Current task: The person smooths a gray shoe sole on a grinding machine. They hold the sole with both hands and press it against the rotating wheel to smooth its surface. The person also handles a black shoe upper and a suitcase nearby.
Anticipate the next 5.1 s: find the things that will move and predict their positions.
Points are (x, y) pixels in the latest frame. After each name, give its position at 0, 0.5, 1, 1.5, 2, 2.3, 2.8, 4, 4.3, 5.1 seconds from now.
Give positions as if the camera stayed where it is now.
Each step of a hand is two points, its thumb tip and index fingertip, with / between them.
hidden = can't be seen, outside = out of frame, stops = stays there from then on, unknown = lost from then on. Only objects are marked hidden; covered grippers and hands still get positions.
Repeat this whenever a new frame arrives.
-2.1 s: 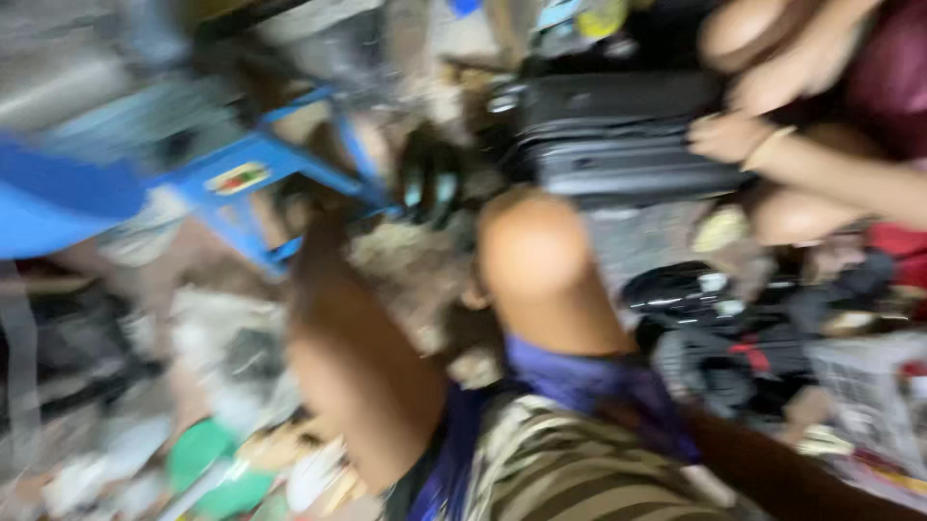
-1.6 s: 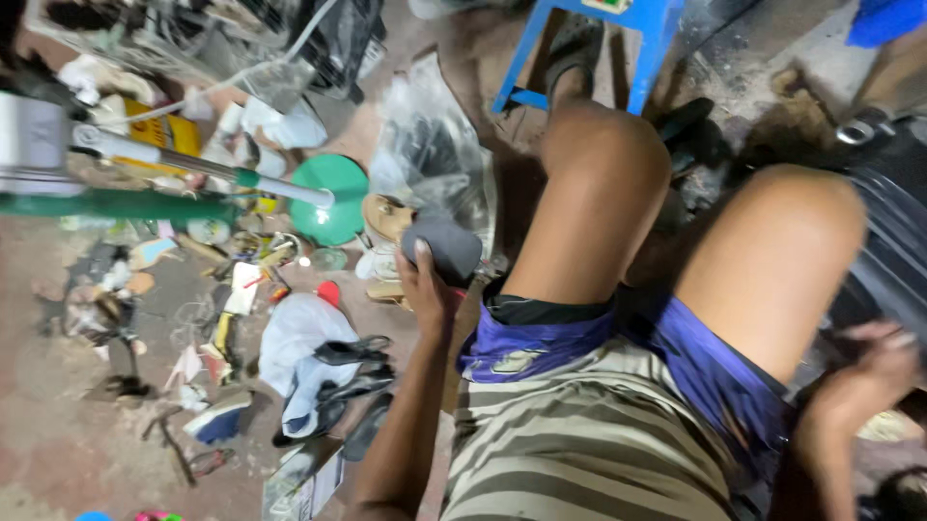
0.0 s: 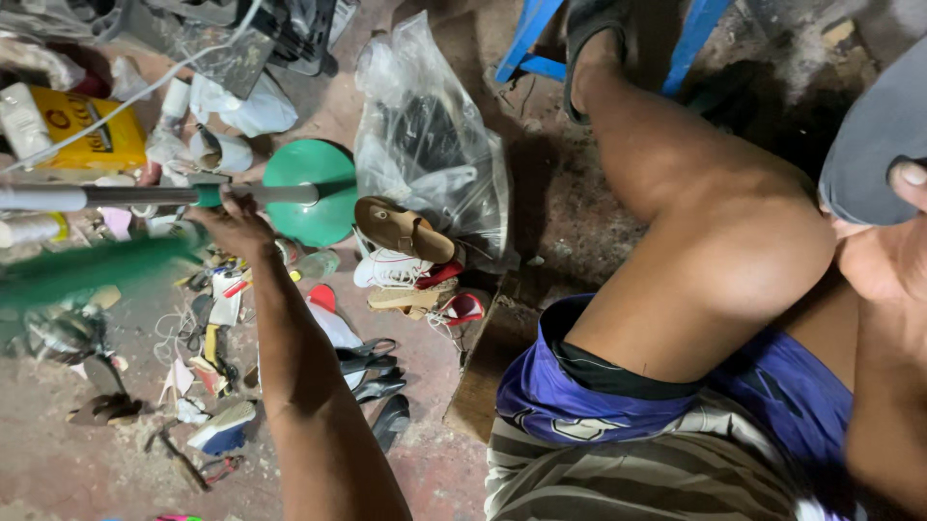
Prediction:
gray rubber half sole: (878, 152) (859, 144) (839, 130) (881, 132) (904, 234) (904, 265) (754, 274) outside outside (764, 293)
gray rubber half sole: (878, 145) (859, 137) (842, 123) (892, 125) outside outside outside outside outside outside
green pedestal fan: (253, 194) (254, 193) (284, 204) (326, 202) stops
left hand: (218, 181)/(192, 183) (221, 173)/(187, 188) (241, 198)/(229, 210) (546, 180)/(540, 170) (917, 247)/(897, 205) (884, 271)/(894, 224) (768, 222)/(758, 247) outside outside (784, 242)/(760, 264)
right hand: (894, 176)/(872, 151) (875, 169)/(855, 150) (856, 195)/(863, 149) (901, 174)/(888, 126) outside outside outside outside outside outside

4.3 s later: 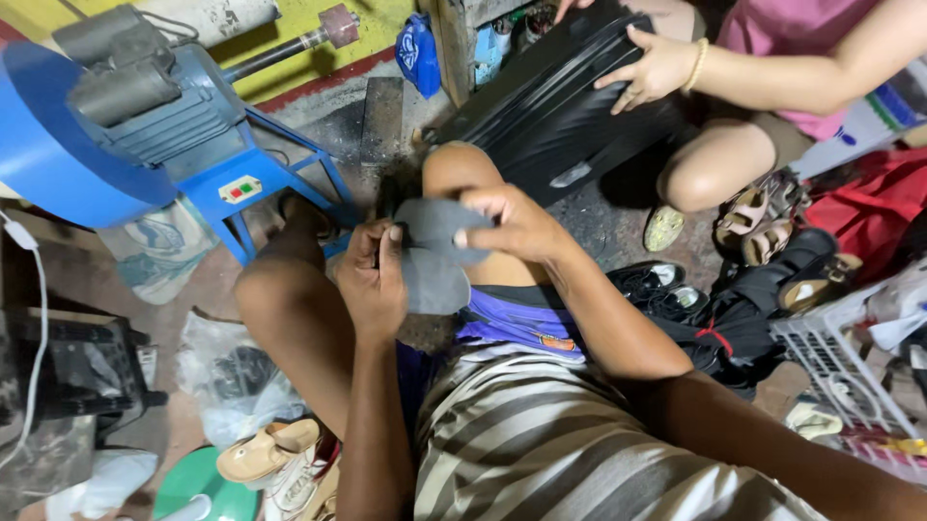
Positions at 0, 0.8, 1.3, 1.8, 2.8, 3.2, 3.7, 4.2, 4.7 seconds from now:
gray rubber half sole: (433, 285) (358, 262) (347, 262) (352, 249) (420, 302) (397, 238) (364, 198) (368, 215) (340, 234)
gray rubber half sole: (440, 229) (451, 203) (410, 180) (387, 134) (412, 121) (435, 97) (433, 100) (422, 105) (408, 159)
left hand: (395, 228)/(399, 231) (328, 238)/(336, 255) (315, 252)/(328, 265) (329, 253)/(330, 249) (403, 292)/(400, 298) (377, 242)/(379, 240) (351, 216)/(348, 209) (352, 238)/(349, 232) (321, 237)/(323, 239)
right hand: (458, 236)/(450, 228) (445, 209)/(455, 203) (411, 187)/(407, 159) (390, 130)/(388, 118) (424, 108)/(419, 92) (449, 89)/(447, 72) (445, 92)/(444, 77) (432, 94)/(431, 80) (411, 145)/(413, 143)

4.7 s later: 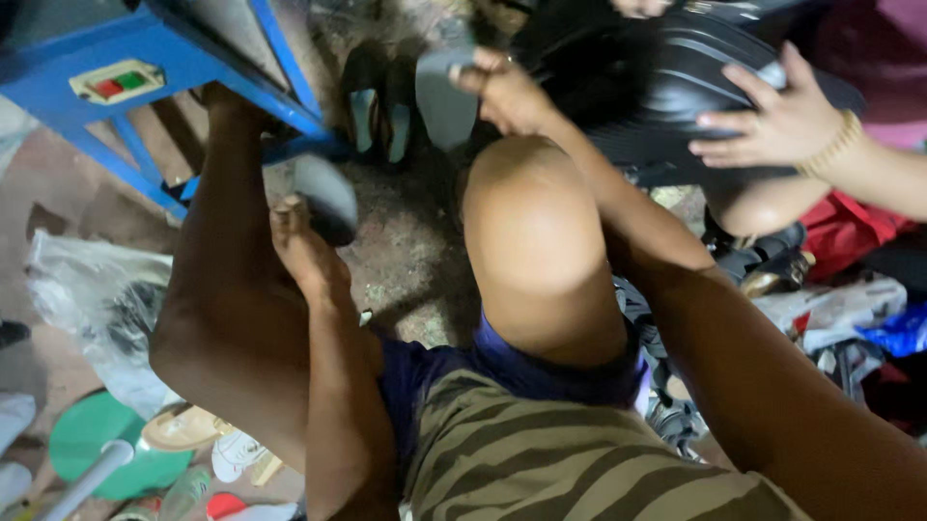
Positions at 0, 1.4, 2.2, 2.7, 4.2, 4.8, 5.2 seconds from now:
gray rubber half sole: (326, 198) (282, 234) (344, 276) (318, 232) (433, 288) (437, 290) (430, 246)
black shoe with tan sole: (400, 113) (452, 18) (442, 233) (399, 248) (462, 303) (462, 311) (456, 281)
left hand: (297, 202)/(299, 205) (200, 227)/(277, 177) (309, 282)/(295, 284) (284, 246)/(223, 185) (417, 294)/(385, 240) (412, 294)/(394, 238) (403, 228)/(390, 183)
right hand: (459, 79)/(457, 68) outside/(552, 17) (511, 250)/(478, 253) (509, 265)/(454, 234) (475, 308)/(461, 232) (473, 307)/(470, 233) (464, 273)/(457, 213)

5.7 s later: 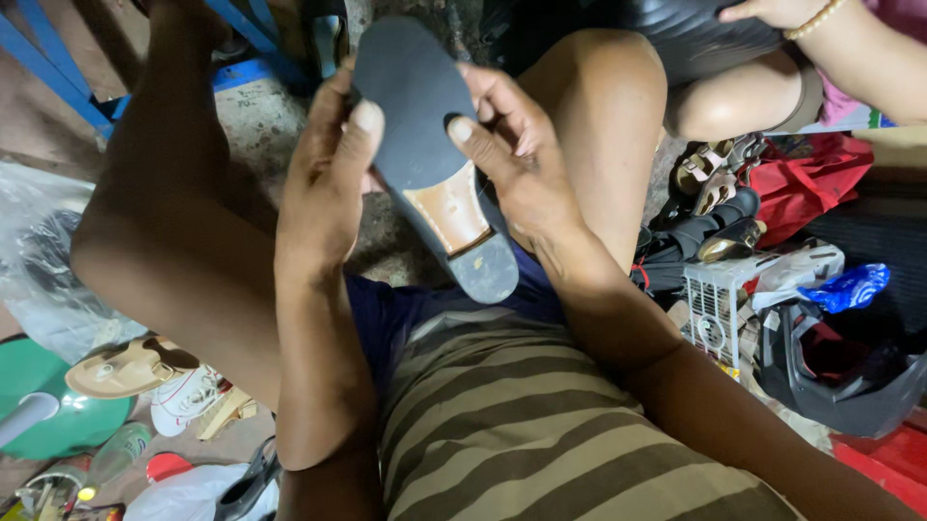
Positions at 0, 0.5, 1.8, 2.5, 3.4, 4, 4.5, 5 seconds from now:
gray rubber half sole: (413, 104) (425, 97) (450, 79) (538, 159) (433, 189) (421, 204) (415, 212) (410, 135)
black shoe with tan sole: (437, 181) (447, 183) (465, 167) (499, 158) (447, 220) (418, 209) (431, 217) (425, 170)
left hand: (381, 118)/(370, 65) (433, 163)/(417, 99) (428, 144)/(381, 47) (514, 229)/(499, 168) (404, 194)/(366, 134) (418, 188)/(399, 145) (399, 183)/(387, 138) (344, 127)/(365, 80)
right hand: (449, 129)/(442, 73) (457, 146)/(466, 70) (501, 128)/(504, 39) (559, 173)/(570, 109) (488, 207)/(481, 146) (468, 228)/(457, 162) (462, 225)/(445, 154) (450, 163)/(439, 83)

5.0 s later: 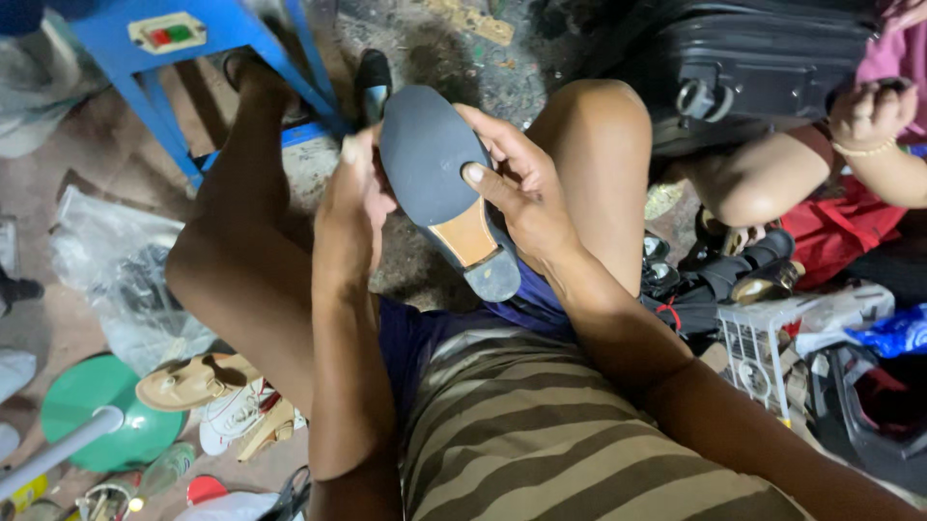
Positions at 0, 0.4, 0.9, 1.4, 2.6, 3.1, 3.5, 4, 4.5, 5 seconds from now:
gray rubber half sole: (432, 153) (436, 155) (383, 138) (398, 161) (325, 143) (415, 26) (429, 20) (419, 34) outside outside
black shoe with tan sole: (455, 205) (453, 191) (452, 195) hidden (385, 276) stops
left hand: (380, 146)/(398, 113) (431, 186)/(400, 126) (370, 159)/(351, 151) (372, 150)/(370, 135) (292, 127)/(292, 121) (387, 7)/(378, 19) (410, 6)/(405, 16) (338, 17)/(363, 26) (189, 50)/(203, 44) outside
right hand: (463, 174)/(455, 114) (486, 190)/(470, 124) (429, 195)/(430, 114) (403, 193)/(390, 123) outside unknown

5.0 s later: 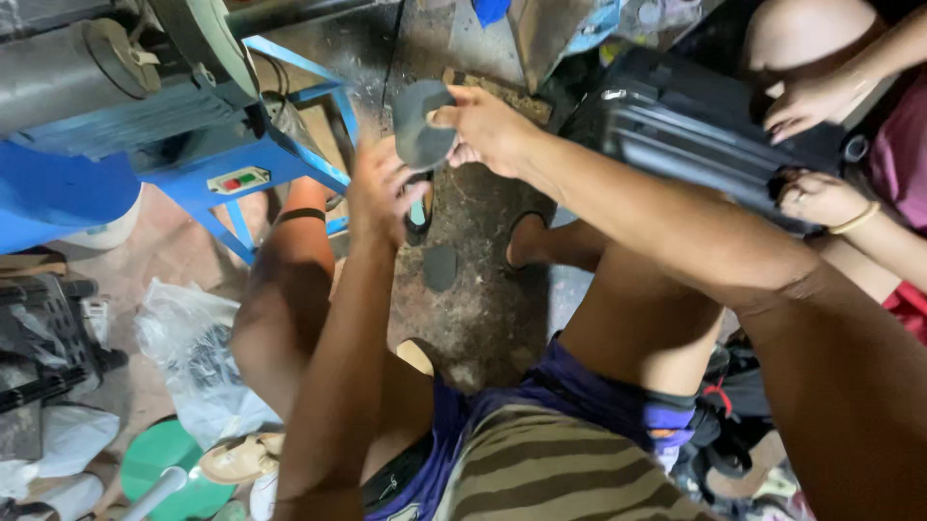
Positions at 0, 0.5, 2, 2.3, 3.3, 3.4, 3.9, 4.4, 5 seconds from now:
gray rubber half sole: (423, 124) (436, 67) (451, 44) (429, 37) (410, 35) (410, 35) (434, 37) (464, 86) (447, 50)
left hand: (364, 150)/(395, 148) (434, 82)/(427, 72) (440, 55)/(441, 49) (422, 41)/(428, 45) (404, 46)/(413, 41) (406, 43)/(409, 37) (430, 46)/(426, 34) (443, 53)/(437, 47) (430, 59)/(425, 48)
right hand: (431, 121)/(426, 114) (446, 69)/(438, 59) (461, 42)/(445, 19) (448, 32)/(440, 17) (431, 35)/(436, 22) (434, 34)/(432, 20) (459, 36)/(445, 14) (477, 68)/(456, 50) (461, 48)/(445, 28)

